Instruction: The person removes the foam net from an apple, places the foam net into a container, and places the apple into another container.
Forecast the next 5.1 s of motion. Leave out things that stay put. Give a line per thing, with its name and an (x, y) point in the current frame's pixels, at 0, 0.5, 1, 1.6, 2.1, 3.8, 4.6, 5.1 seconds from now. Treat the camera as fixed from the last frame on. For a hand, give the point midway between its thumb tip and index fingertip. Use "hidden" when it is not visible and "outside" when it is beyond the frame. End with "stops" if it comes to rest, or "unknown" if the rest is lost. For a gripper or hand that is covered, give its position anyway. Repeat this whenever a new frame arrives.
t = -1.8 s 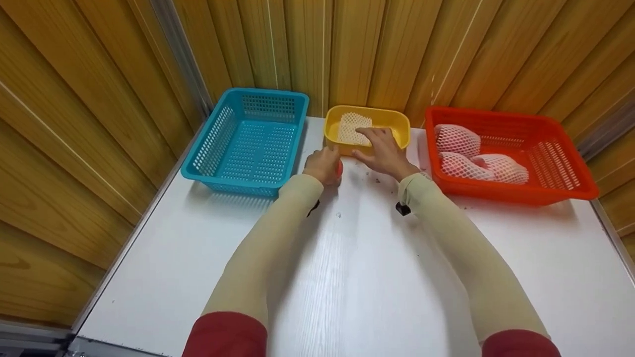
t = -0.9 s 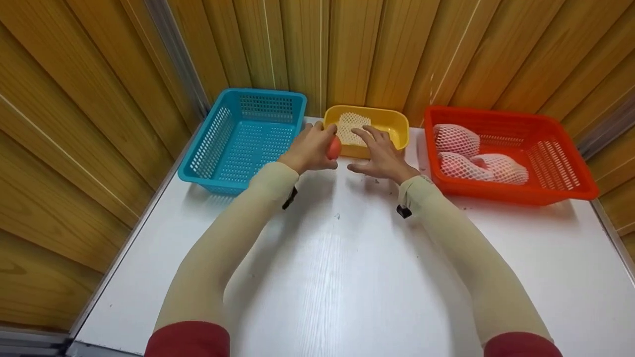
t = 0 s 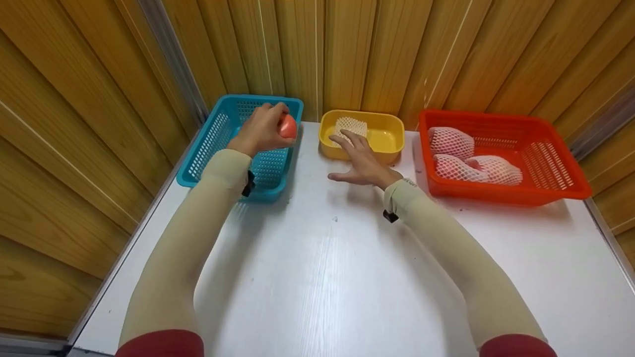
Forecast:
red apple: (286, 127) (267, 127) (254, 129) (247, 131) (236, 135) (236, 169) stops
left hand: (297, 132) (278, 132) (264, 132) (257, 135) (245, 138) (241, 170) (244, 165) (245, 166)
right hand: (334, 159) (321, 158) (307, 160) (285, 166) (280, 172) (281, 173) unknown

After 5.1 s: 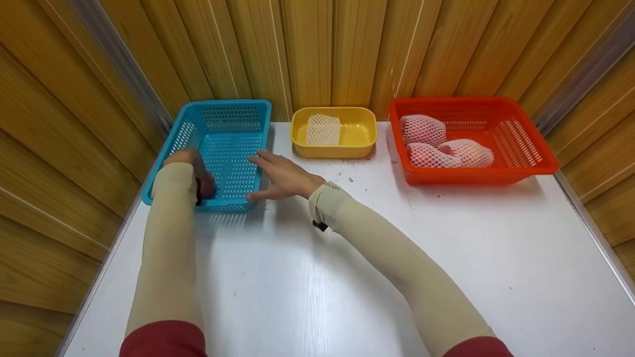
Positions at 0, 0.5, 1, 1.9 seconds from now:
left hand: (216, 176) (209, 168) (216, 130) (262, 112)
right hand: (253, 180) (252, 174) (270, 156) (323, 118)

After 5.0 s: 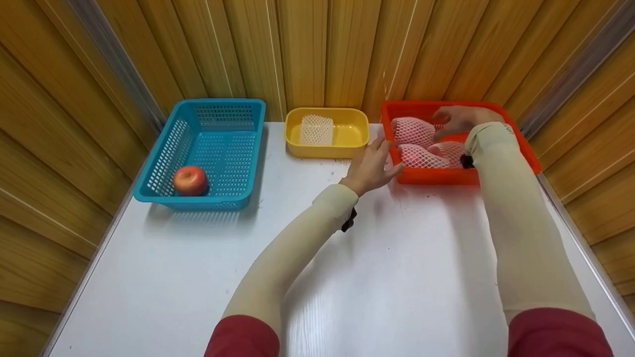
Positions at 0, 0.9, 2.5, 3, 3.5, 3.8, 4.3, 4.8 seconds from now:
right hand: (437, 132) (452, 142) unknown

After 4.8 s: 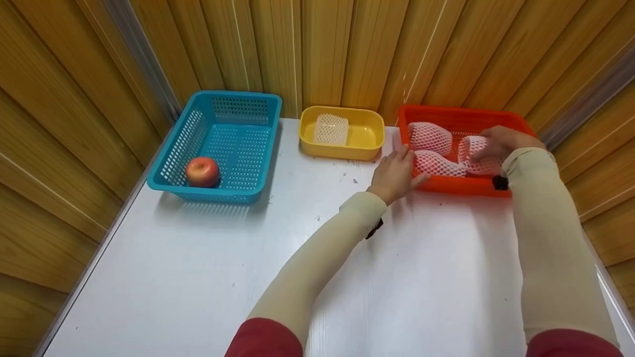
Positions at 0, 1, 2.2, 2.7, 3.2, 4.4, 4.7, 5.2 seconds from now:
apple in white foam net: (479, 155) (484, 145) (481, 139) (480, 139) (481, 140) (466, 138) (461, 135) (450, 134)
right hand: (479, 150) (485, 141) (480, 139) (480, 139) (480, 140) (464, 139) (460, 137) (448, 135)

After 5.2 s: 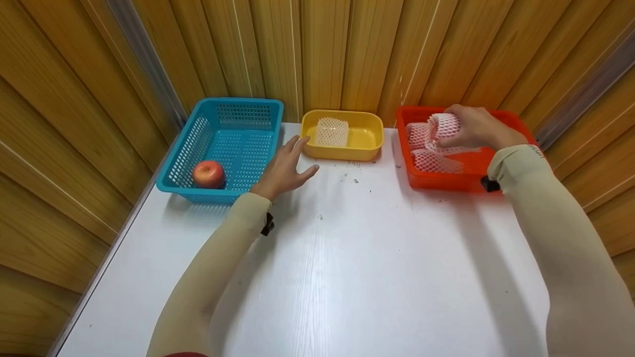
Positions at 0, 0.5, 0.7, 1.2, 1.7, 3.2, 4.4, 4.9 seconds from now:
apple in white foam net: (446, 132) (431, 133) (427, 133) (412, 131) (395, 131) (364, 144) (344, 155) (335, 160)
left hand: (319, 155) (317, 157) (318, 157) (316, 158) (316, 159) (322, 161) (318, 169) (314, 171)
right hand: (444, 134) (432, 134) (427, 135) (410, 132) (393, 133) (361, 145) (343, 155) (336, 160)

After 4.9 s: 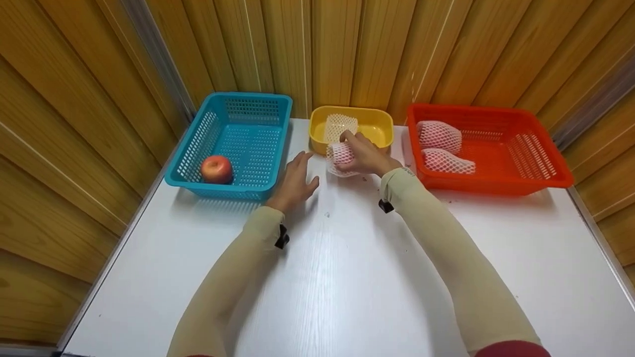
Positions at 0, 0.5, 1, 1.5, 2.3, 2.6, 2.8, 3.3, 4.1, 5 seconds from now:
left hand: (321, 168) (319, 169) (317, 169) (317, 170) (316, 171) (317, 172) (318, 170) (320, 165) (332, 160) (350, 161)
right hand: (344, 158) (339, 161) (336, 166) (336, 166) (337, 165) (339, 164) (341, 163) (353, 160) (365, 161) (372, 166)

